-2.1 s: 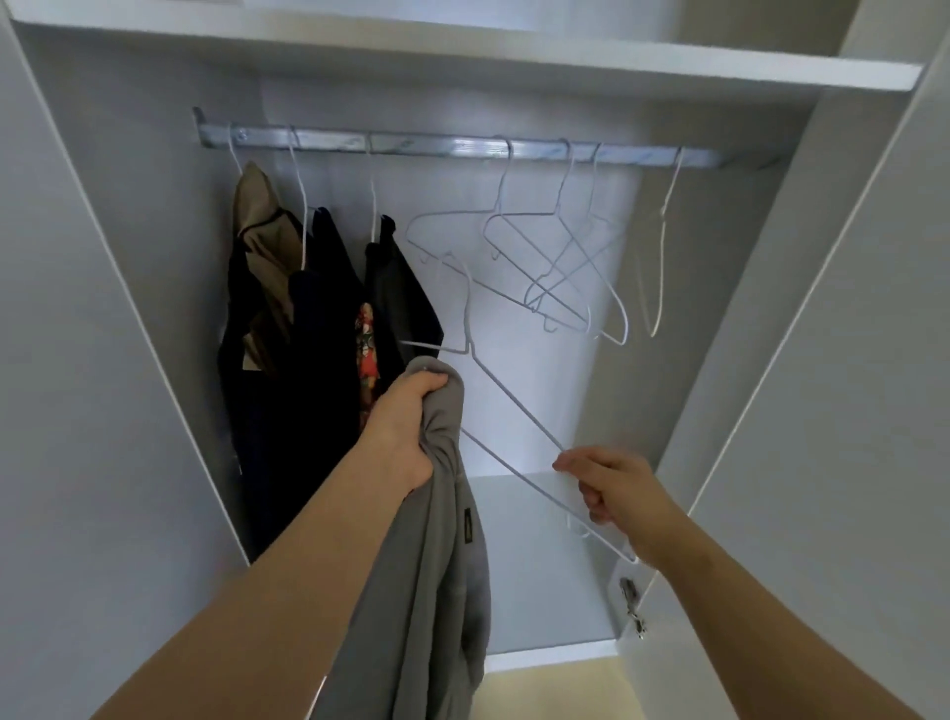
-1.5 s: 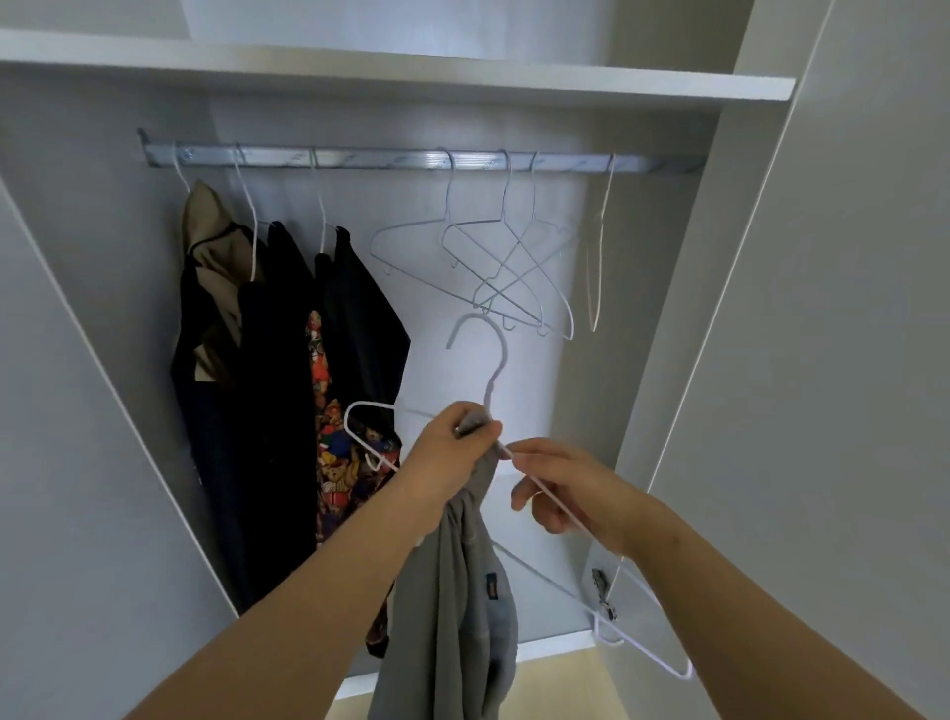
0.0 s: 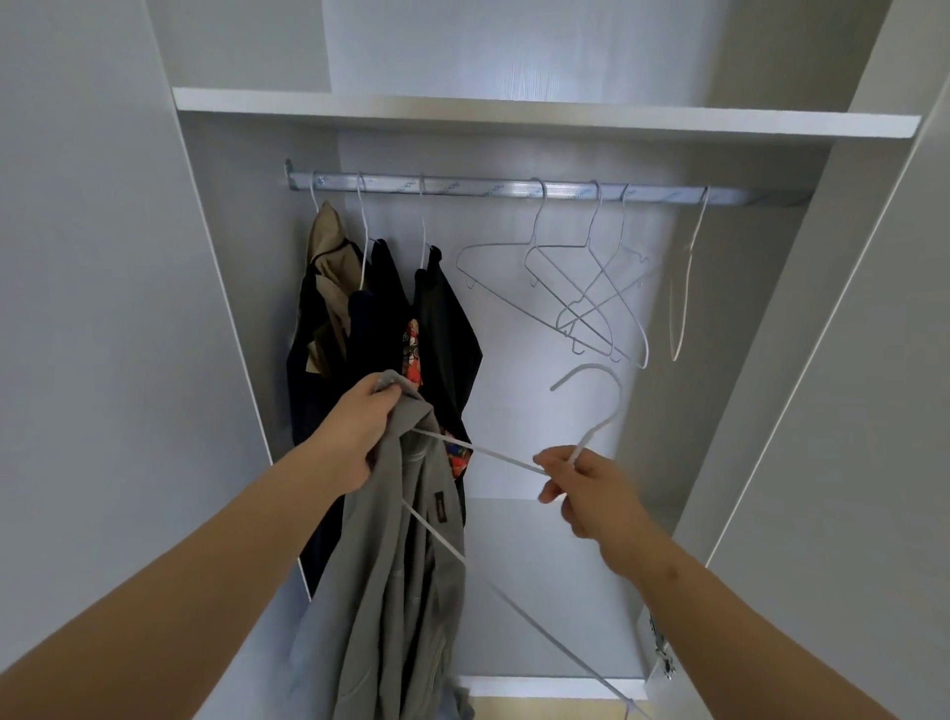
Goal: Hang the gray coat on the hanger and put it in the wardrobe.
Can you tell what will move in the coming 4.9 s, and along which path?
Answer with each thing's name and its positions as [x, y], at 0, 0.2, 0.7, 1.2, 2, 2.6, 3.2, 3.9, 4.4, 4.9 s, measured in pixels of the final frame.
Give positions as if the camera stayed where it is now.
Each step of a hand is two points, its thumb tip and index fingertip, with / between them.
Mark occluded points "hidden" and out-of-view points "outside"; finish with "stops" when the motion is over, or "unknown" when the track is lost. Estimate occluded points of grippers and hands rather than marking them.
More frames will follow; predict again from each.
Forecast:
gray coat: [389, 564] [418, 570] [465, 584] [438, 561] [406, 528] [423, 566] [455, 536] [451, 539] [448, 550] [455, 548]
white wire hanger: [520, 520] [514, 517] [516, 509] [505, 441] [448, 390] [405, 466] [429, 446] [444, 445] [450, 459] [467, 465]
left hand: [397, 381]/[418, 392] [437, 397]/[460, 404] [474, 467]/[483, 426] [471, 399]/[481, 371] [404, 338]/[418, 313] [363, 419]/[378, 412] [393, 418]/[395, 419] [407, 419]/[407, 417] [416, 417]/[417, 419] [429, 413]/[436, 405]
right hand: [545, 454]/[535, 462] [527, 444]/[519, 426] [508, 450]/[486, 455] [558, 429]/[551, 435] [529, 521]/[522, 538] [577, 455]/[568, 474] [606, 409]/[588, 420] [546, 443]/[545, 464] [570, 397]/[572, 427] [504, 420]/[524, 455]

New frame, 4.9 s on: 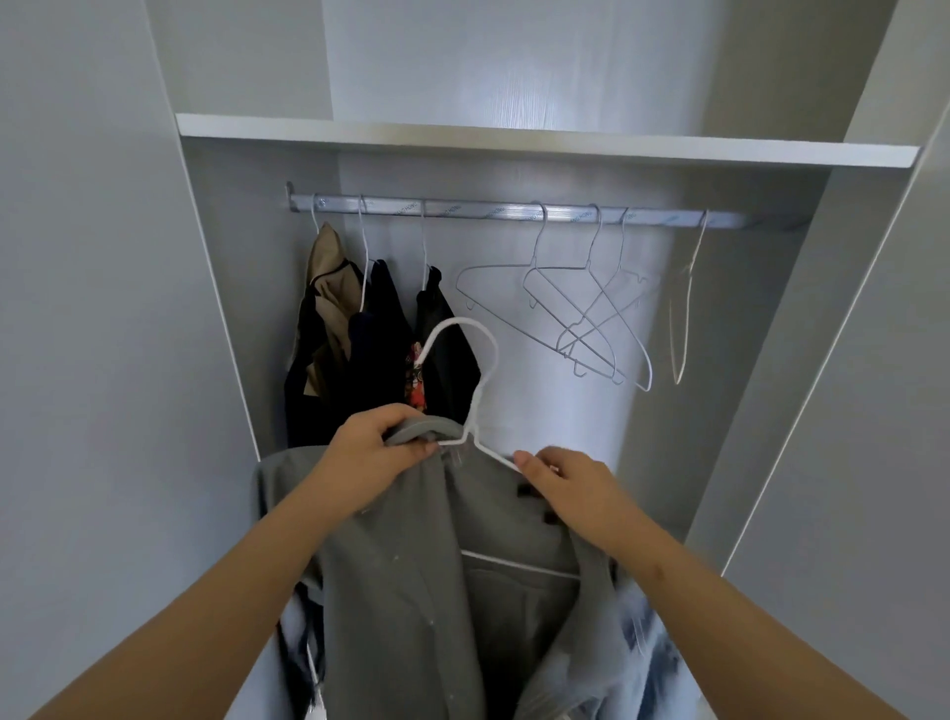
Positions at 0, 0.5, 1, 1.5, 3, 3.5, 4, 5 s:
gray coat: [460, 586] [482, 585] [493, 588] [474, 581] [534, 620] [592, 632] [570, 549] [498, 388]
white wire hanger: [472, 497] [477, 500] [497, 497] [494, 479] [597, 523] [644, 522] [580, 400] [466, 216]
left hand: [433, 443]/[440, 434] [426, 437]/[412, 435] [482, 462]/[460, 473] [468, 429]/[453, 436] [517, 470]/[515, 444] [551, 473]/[552, 468] [482, 394]/[487, 391] [425, 316]/[433, 308]
right hand: [509, 450]/[531, 485] [524, 447]/[553, 490] [555, 435]/[585, 474] [560, 444]/[562, 472] [661, 473]/[668, 522] [690, 520]/[684, 553] [589, 441]/[582, 459] [481, 258]/[474, 268]

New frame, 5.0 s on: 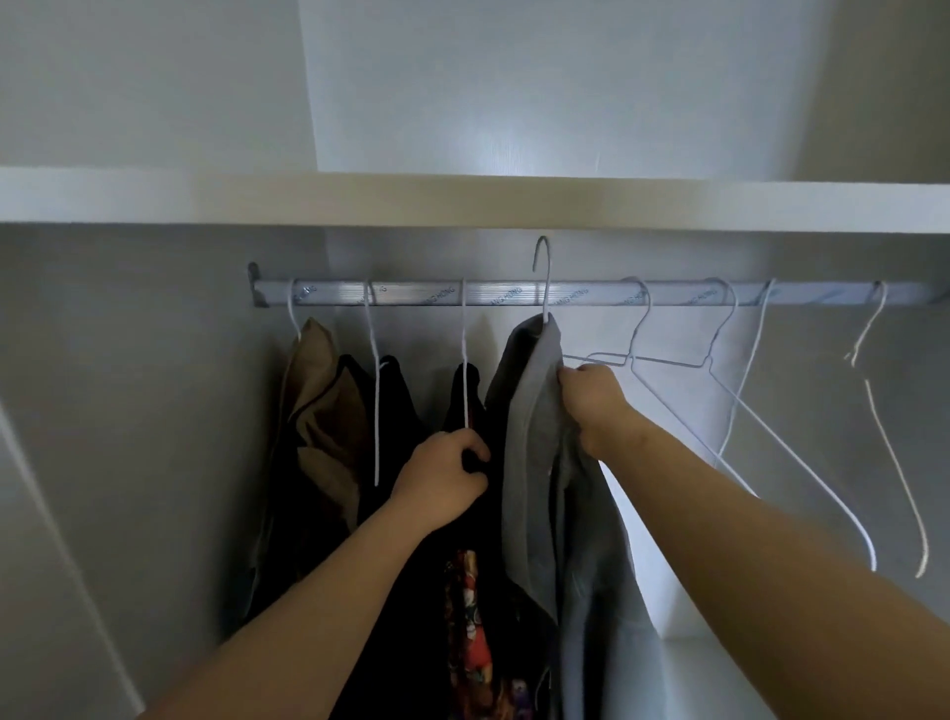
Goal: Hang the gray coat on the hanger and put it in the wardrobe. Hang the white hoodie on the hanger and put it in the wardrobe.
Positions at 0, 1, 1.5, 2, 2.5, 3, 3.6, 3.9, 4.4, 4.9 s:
gray coat: [564, 527] [556, 577] [577, 694] stops
white wire hanger: [545, 312] [545, 353] [568, 374] [568, 374] hidden hidden hidden hidden hidden hidden
left hand: [482, 473]/[493, 458] [506, 484]/[485, 432] outside unknown
right hand: [561, 368]/[553, 386] [556, 503]/[564, 502] outside unknown

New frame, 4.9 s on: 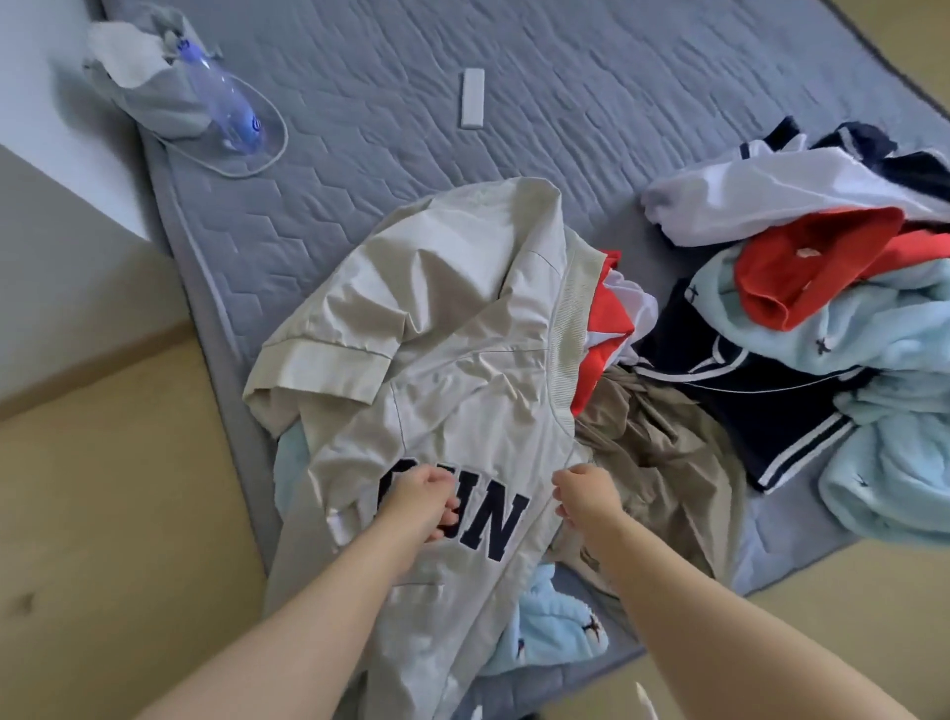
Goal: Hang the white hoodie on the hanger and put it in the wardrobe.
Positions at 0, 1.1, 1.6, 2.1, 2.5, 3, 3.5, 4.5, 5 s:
white hoodie with RUN lettering: [438, 430] [396, 438] [195, 683] outside outside outside outside hidden hidden
left hand: [446, 480]/[455, 484] [431, 503]/[416, 438] outside unknown
right hand: [560, 484]/[556, 489] [438, 487]/[436, 522] [161, 609]/[166, 488] unknown

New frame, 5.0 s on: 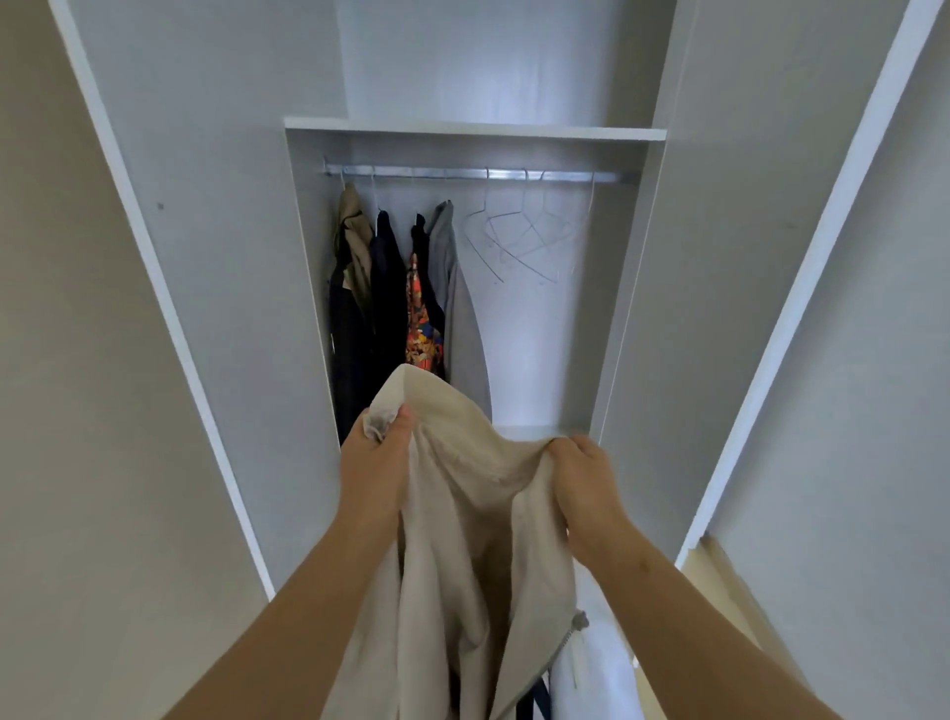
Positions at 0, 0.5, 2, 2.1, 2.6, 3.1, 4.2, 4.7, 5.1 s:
white hoodie with RUN lettering: [475, 564] [473, 385] [464, 275] [461, 275] [457, 278] [455, 305] [438, 334] [439, 338] [453, 327]
white wire hanger: [484, 242] [484, 242] [484, 242] [489, 245] [489, 233] [488, 274] [493, 303] [500, 324] [478, 329]
left hand: [401, 401]/[399, 405] [444, 301]/[443, 309] [440, 215]/[444, 218] [436, 214]/[441, 217] [433, 218]/[436, 221] [436, 238]/[432, 244] [406, 274]/[408, 279] [402, 275]/[401, 281] [439, 279]/[442, 283]
right hand: [556, 450]/[545, 459] [529, 326]/[519, 331] [482, 243]/[486, 224] [483, 245]/[495, 231] [488, 231]/[489, 233] [484, 270]/[487, 272] [507, 286]/[514, 291] [503, 312]/[515, 309] [467, 316]/[467, 313]

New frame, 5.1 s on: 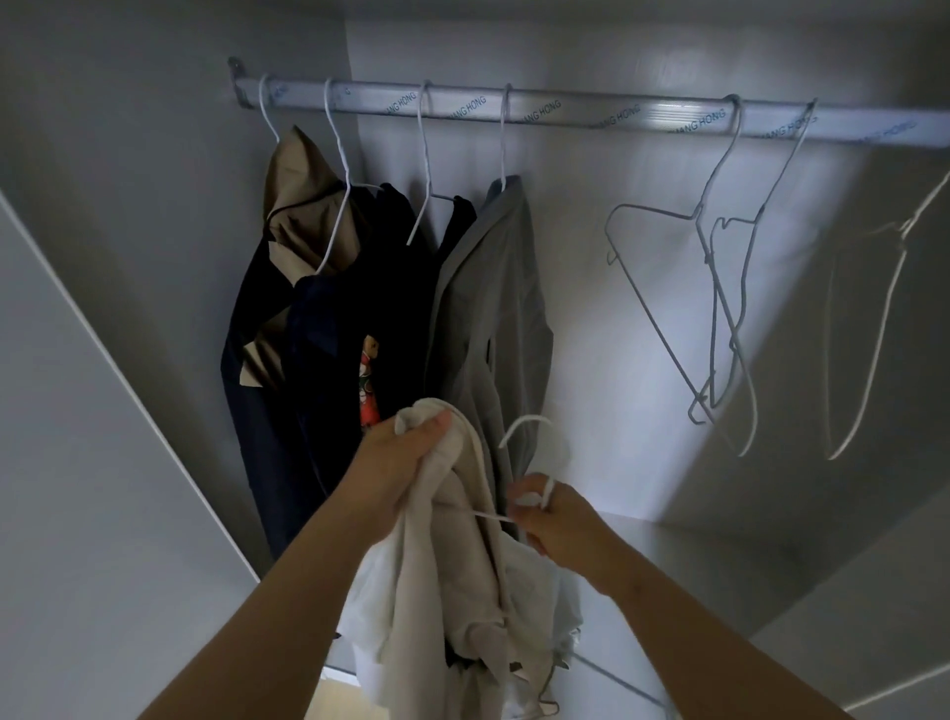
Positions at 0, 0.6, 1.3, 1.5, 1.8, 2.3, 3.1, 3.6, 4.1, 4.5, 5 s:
white hoodie with RUN lettering: [453, 579] [463, 591] [477, 548] [467, 544] [424, 538] [406, 550] [408, 560] [416, 523] [454, 531] [471, 556] [499, 575]
white wire hanger: [527, 564] [552, 550] [564, 426] [553, 409] [495, 390] [385, 422] [387, 466] [444, 379] [497, 393] [481, 438] [507, 447]
left hand: [443, 413]/[452, 420] [480, 466]/[507, 444] [485, 391]/[482, 388] [469, 374]/[467, 374] [401, 365]/[404, 362] [284, 395]/[286, 407] [297, 429]/[273, 439] [341, 375]/[321, 388] [370, 406]/[374, 417] [459, 436]/[453, 444] [482, 401]/[491, 391]
right hand: [507, 506]/[506, 514] [539, 482]/[526, 489] [608, 474]/[612, 492] [532, 514]/[546, 519] [506, 532]/[498, 513] [561, 456]/[553, 473] [551, 408]/[563, 434] [465, 374]/[495, 429] [548, 356]/[560, 422] [531, 391]/[560, 453] [550, 401]/[571, 457]

